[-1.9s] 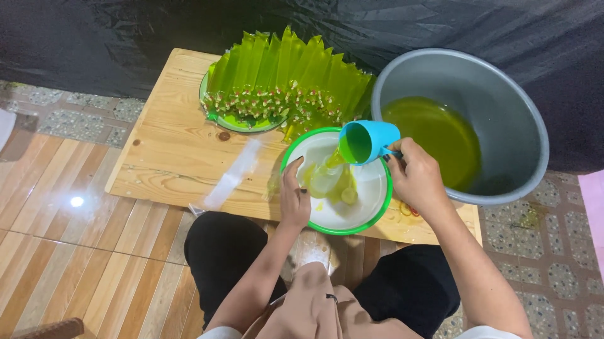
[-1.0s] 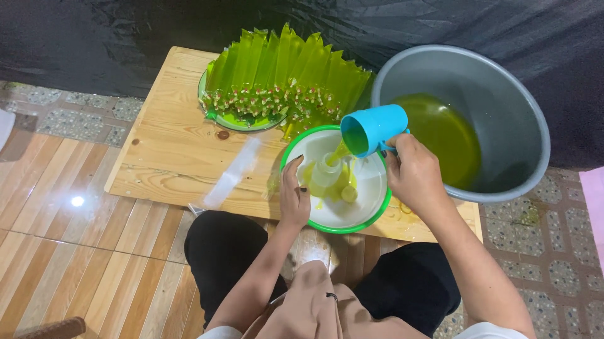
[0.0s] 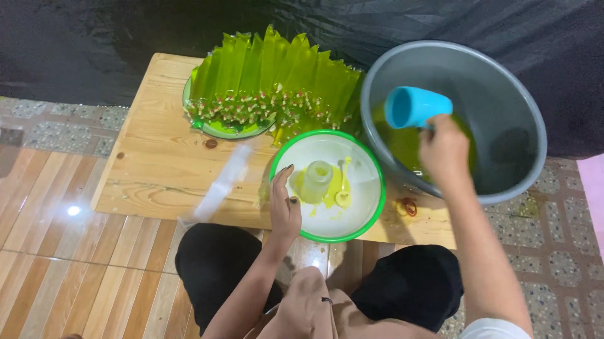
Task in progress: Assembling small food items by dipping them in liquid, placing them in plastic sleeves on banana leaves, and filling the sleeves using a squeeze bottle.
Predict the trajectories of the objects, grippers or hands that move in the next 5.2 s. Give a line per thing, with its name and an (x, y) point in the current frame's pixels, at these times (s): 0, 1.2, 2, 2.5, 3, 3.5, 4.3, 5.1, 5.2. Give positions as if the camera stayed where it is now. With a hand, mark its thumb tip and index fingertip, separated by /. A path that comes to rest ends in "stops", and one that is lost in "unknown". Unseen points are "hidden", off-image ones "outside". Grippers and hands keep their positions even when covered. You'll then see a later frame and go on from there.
blue plastic cup: (417, 107) (400, 120) (363, 147) (357, 150) (361, 147) (363, 143) (357, 144) (430, 144) (434, 158)
right hand: (428, 134)/(431, 128) (425, 133)/(426, 132) (391, 168)/(391, 165) (380, 171)/(382, 164) (380, 168)/(383, 160) (381, 167)/(382, 159) (373, 169)/(370, 161) (446, 151)/(448, 146) (451, 161)/(452, 157)

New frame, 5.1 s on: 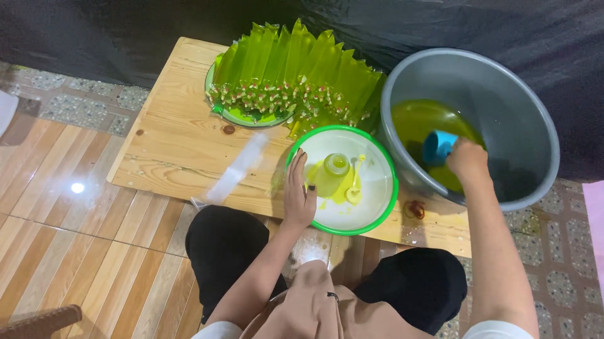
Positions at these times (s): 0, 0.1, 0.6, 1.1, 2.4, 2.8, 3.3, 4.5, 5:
blue plastic cup: (440, 148) (442, 162) (423, 131) (383, 130) (392, 129) (431, 158) (427, 165) stops
yellow nozzle cap with tether: (354, 195) (354, 195) (354, 195) (354, 195) (354, 195) (354, 195) (354, 195) (348, 164) (329, 160)
left hand: (312, 183)/(306, 153) (312, 183)/(306, 154) (313, 182)/(307, 154) (313, 181)/(302, 150) (314, 180)/(306, 153) (331, 184)/(317, 156) (328, 185)/(317, 157) (334, 187)/(318, 155) (328, 184)/(319, 169)
right hand: (456, 155)/(458, 150) (458, 166)/(460, 163) (447, 141)/(444, 140) (412, 151)/(413, 146) (425, 148)/(422, 141) (448, 166)/(448, 161) (360, 185)/(359, 172) (361, 180)/(349, 152) (344, 169)/(329, 155)

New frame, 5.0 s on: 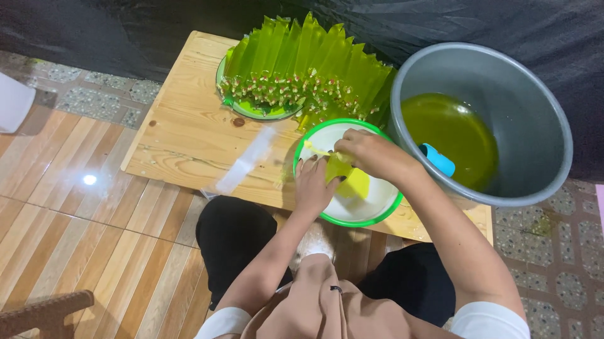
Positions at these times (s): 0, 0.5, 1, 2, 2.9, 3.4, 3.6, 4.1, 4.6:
translucent squeeze bottle: (338, 167) (338, 165) (340, 165) (340, 168) (340, 170) (340, 170) (342, 168) (367, 165) (366, 164)
yellow nozzle cap with tether: (339, 154) (345, 153) (347, 153) (346, 155) (349, 155) (349, 155) (349, 154) (375, 154) (375, 152)
clear plastic sleeve: hidden hidden hidden hidden hidden hidden hidden (276, 134) (322, 138)
left hand: (337, 179)/(328, 164) (339, 180)/(328, 155) (338, 180)/(327, 158) (344, 181)/(330, 158) (274, 164)/(278, 152) (275, 160)/(277, 152) (277, 160)/(276, 158) (278, 130)/(278, 124) (324, 133)/(323, 126)
right hand: (354, 164)/(338, 150) (332, 165)/(350, 136) (349, 167)/(345, 138) (345, 164)/(353, 150) (351, 219)/(348, 219) (344, 198)/(367, 178) (330, 173)/(357, 150) (355, 173)/(381, 154) (329, 188)/(342, 162)

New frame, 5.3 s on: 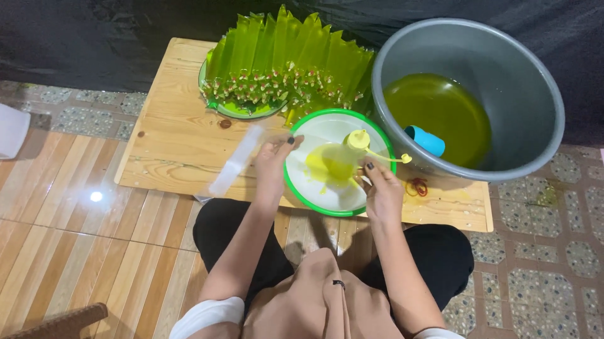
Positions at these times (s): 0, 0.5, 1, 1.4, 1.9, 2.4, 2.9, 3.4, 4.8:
translucent squeeze bottle: (351, 153) (351, 153) (351, 153) (351, 153) (351, 153) (350, 158) (361, 162) (405, 162) (387, 79)
yellow nozzle cap with tether: (359, 139) (359, 139) (359, 139) (359, 139) (359, 139) (358, 141) (343, 158) (359, 168) (347, 139)
clear plastic sleeve: (328, 158) (346, 172) (343, 176) (340, 183) (335, 183) (318, 176) (308, 174) (326, 175) (334, 157)
left hand: (292, 139)/(290, 139) (344, 176)/(341, 152) (337, 173)/(338, 170) (336, 178)/(344, 171) (330, 182)/(327, 173) (314, 178)/(311, 172) (313, 174)/(311, 161) (327, 178)/(329, 165) (344, 147)/(347, 136)
right hand: (370, 166)/(371, 162) (358, 173)/(360, 167) (349, 175)/(350, 169) (339, 177)/(347, 180) (371, 155)/(354, 167) (367, 165)/(348, 152) (379, 158)/(365, 154) (426, 163)/(410, 160) (372, 105)/(396, 64)

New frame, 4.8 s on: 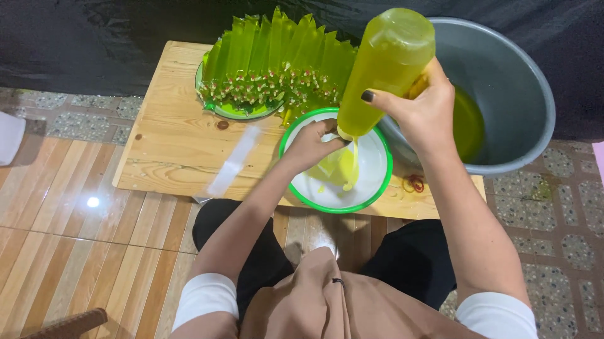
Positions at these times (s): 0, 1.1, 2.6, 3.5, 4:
translucent squeeze bottle: (385, 73) (380, 79) (369, 88) (377, 87) (378, 87)
yellow nozzle cap with tether: (346, 134) (340, 136) (335, 142) (338, 138) (339, 139)
right hand: (371, 100)/(393, 58) (368, 104)/(391, 67) (357, 110)/(383, 74) (364, 109)/(394, 73) (364, 110)/(396, 73)

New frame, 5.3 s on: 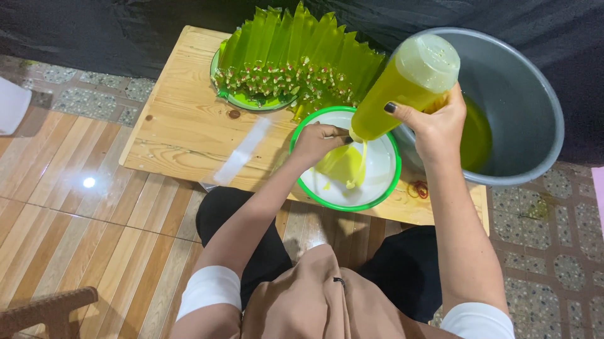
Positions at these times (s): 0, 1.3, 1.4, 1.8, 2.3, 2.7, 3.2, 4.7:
translucent squeeze bottle: (404, 88) (382, 141) (367, 145) (362, 149) (367, 142) stops
yellow nozzle cap with tether: (358, 136) (375, 129) (365, 131) (371, 134) (375, 129) stops
clear plastic sleeve: (338, 155) (322, 157) (320, 160) (327, 160) (333, 154) (330, 151) (329, 154) (349, 157)
left hand: (348, 138)/(347, 137) (334, 140)/(333, 136) (334, 142)/(333, 138) (337, 144)/(336, 141) (334, 140)/(341, 137) (331, 136)/(333, 128) (327, 159)/(331, 141) (359, 128)/(347, 147)
right hand: (387, 109)/(423, 74) (405, 133)/(387, 134) (390, 135)/(372, 137) (373, 151)/(355, 148) (338, 155)/(348, 139) (340, 142)/(342, 130) (335, 144)/(337, 139) (354, 158)/(347, 152)

